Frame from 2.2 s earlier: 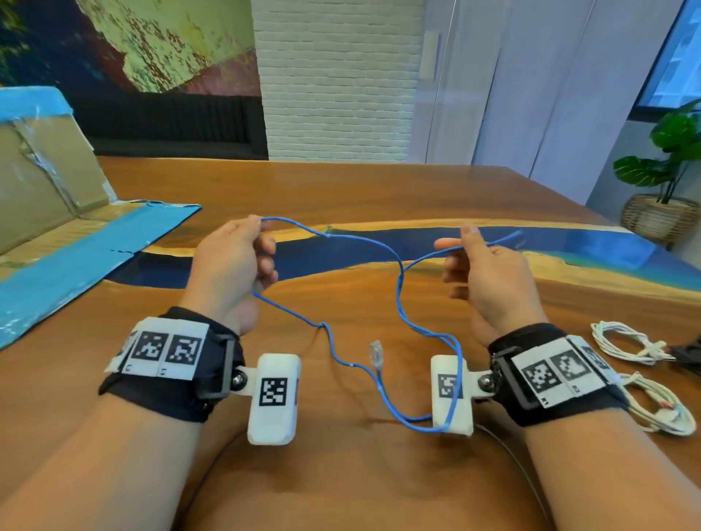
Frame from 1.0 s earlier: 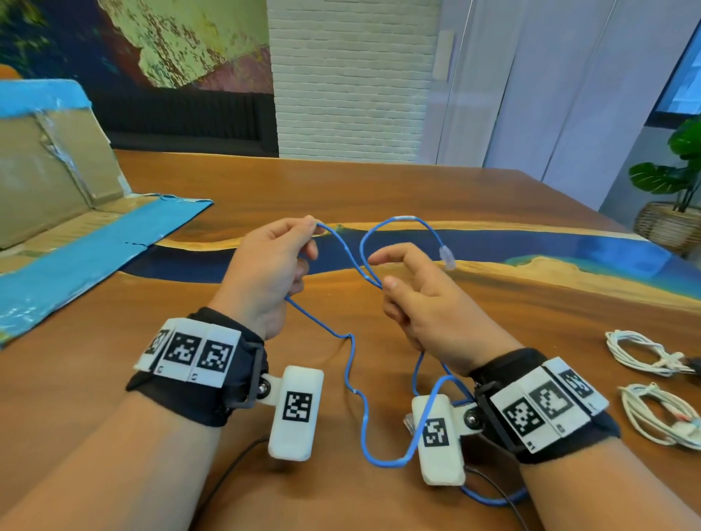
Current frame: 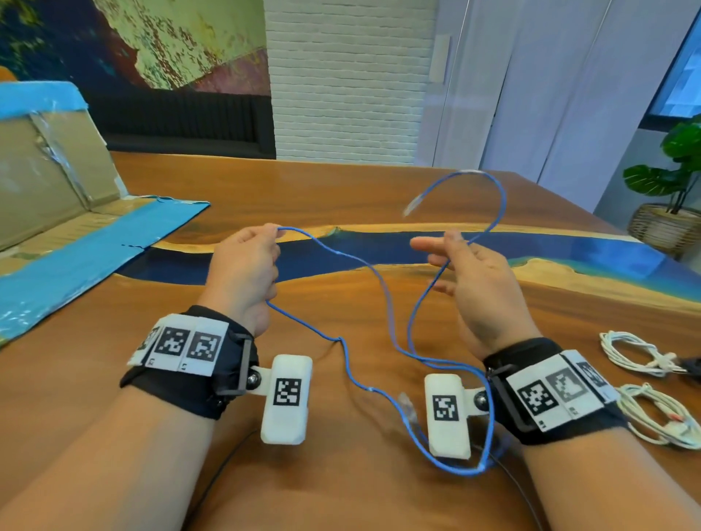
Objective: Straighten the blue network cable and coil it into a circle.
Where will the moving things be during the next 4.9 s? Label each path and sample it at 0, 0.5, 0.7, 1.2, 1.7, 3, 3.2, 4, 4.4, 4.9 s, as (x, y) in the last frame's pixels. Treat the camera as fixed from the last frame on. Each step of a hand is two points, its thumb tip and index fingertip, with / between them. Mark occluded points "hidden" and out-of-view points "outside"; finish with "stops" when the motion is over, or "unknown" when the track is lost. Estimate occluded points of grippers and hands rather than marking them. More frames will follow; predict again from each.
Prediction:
blue network cable: (392, 328) (393, 312) (403, 304) (430, 331) (390, 326) (385, 317) (386, 312) (388, 303) (360, 288) (384, 306)
left hand: (266, 225)/(282, 229) (278, 210)/(301, 181) (337, 233)/(360, 236) (427, 334)/(442, 338) (379, 307)/(385, 300) (351, 255)/(366, 251) (327, 244)/(348, 244) (327, 233)/(345, 230) (330, 230)/(347, 211) (372, 253)/(376, 251)
right hand: (451, 229)/(414, 248) (458, 233)/(429, 236) (464, 231)/(434, 224) (467, 235)/(432, 229) (470, 241)/(440, 244) (390, 284)/(388, 282) (419, 263)/(408, 266) (412, 275)/(407, 293) (445, 262)/(410, 254) (382, 273)/(370, 266)

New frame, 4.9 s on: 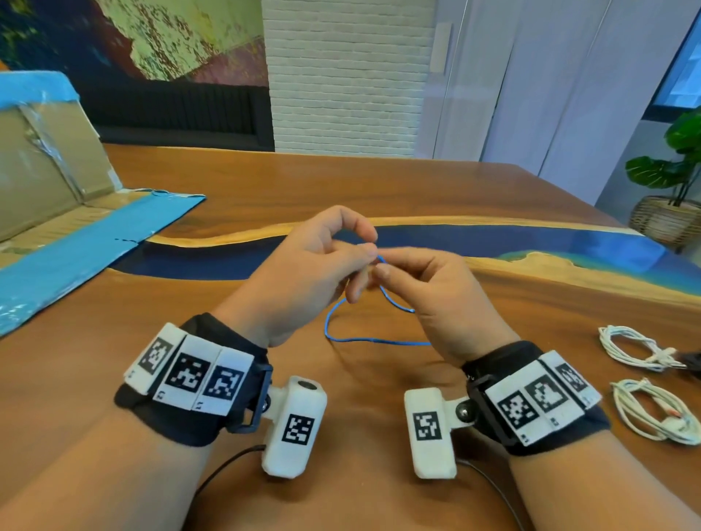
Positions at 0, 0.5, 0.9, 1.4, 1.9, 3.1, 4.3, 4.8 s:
blue network cable: (378, 301) (380, 308) (327, 295) (358, 328) (344, 276) (344, 262) (322, 226) (329, 257)
left hand: (366, 247)/(370, 245) (314, 209)/(310, 247) (312, 191)/(341, 179) (352, 254)/(364, 289) (308, 203)/(336, 191) (297, 198)/(331, 188) (274, 187)/(319, 177) (325, 218)/(344, 217)
right hand: (377, 267)/(364, 260) (423, 252)/(410, 241) (344, 311)/(323, 318) (402, 244)/(396, 263) (362, 298)/(335, 288) (389, 278)/(366, 262) (402, 248)/(379, 249) (344, 294)/(351, 331)

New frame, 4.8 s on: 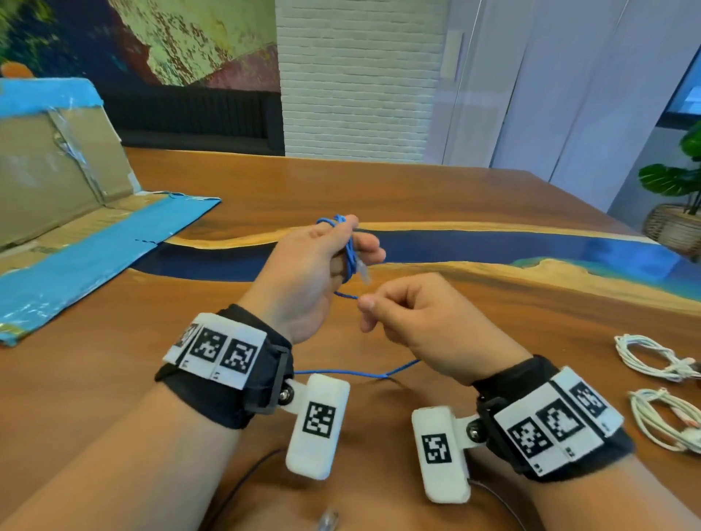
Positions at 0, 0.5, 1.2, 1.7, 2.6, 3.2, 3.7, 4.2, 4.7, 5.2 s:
blue network cable: (348, 261) (384, 307) (384, 271) (356, 264) (405, 306) (332, 255) (389, 302) (384, 291) (376, 293) (386, 287)
left hand: (345, 223)/(363, 222) (394, 271)/(407, 329) (359, 224)/(398, 240) (360, 239)/(380, 249) (401, 254)/(390, 293) (329, 225)/(347, 220) (389, 259)/(401, 303) (382, 248)/(371, 277) (378, 244)/(368, 277) (375, 229)/(375, 274)
right hand: (363, 298)/(370, 334) (397, 281)/(411, 275) (408, 267)/(381, 251) (365, 298)/(366, 329) (428, 244)/(421, 247) (353, 322)/(340, 279) (408, 257)/(404, 249) (387, 278)/(388, 255) (419, 260)/(402, 249) (392, 273)/(381, 267)

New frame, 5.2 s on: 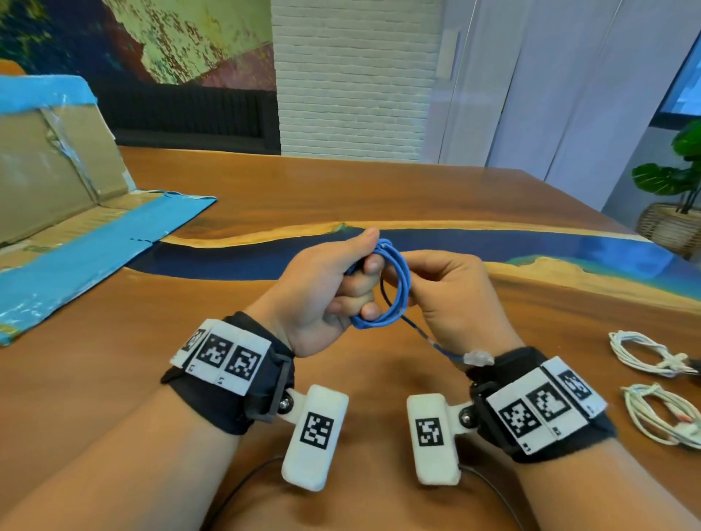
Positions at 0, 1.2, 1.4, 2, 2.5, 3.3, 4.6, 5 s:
blue network cable: (383, 285) (367, 279) (364, 270) (361, 253) (378, 257) (386, 252) (385, 225) (383, 232)
left hand: (373, 226)/(372, 271) (360, 233)/(355, 270) (349, 221)/(352, 254) (335, 203)/(347, 239) (379, 226)/(378, 261) (370, 240)/(373, 248) (370, 234)/(380, 239) (376, 242)/(380, 244)
right hand: (389, 270)/(378, 264) (402, 268)/(397, 256) (404, 272)/(392, 265) (382, 263)/(374, 253) (392, 258)/(413, 256) (390, 273)/(397, 232) (413, 253)/(410, 241) (407, 255)/(395, 243)

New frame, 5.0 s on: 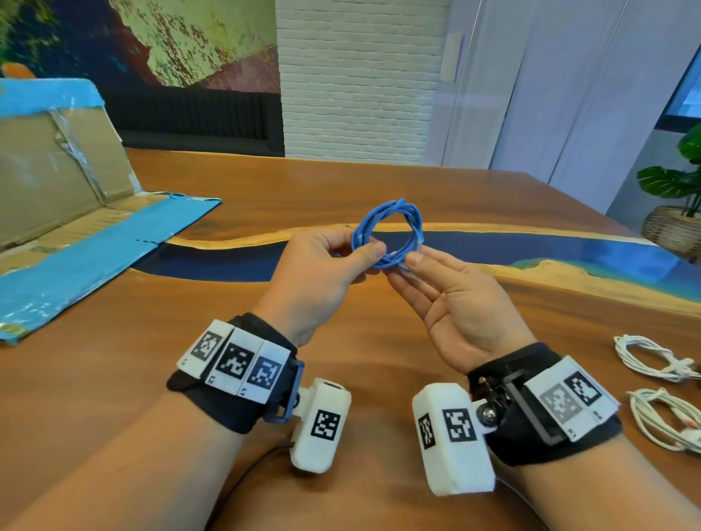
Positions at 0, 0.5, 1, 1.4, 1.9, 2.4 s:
blue network cable: (388, 234) (402, 251) (408, 248) (411, 258) (409, 259) (424, 268)
left hand: (380, 245)/(384, 247) (393, 253)/(398, 254) (383, 236)/(392, 252) (383, 248)/(406, 259) (379, 241)/(400, 255) (382, 244)/(392, 257)
right hand: (411, 258)/(399, 245) (403, 265)/(415, 254) (402, 264)/(420, 253) (409, 280)/(418, 266) (400, 272)/(415, 261) (436, 253)/(438, 240)

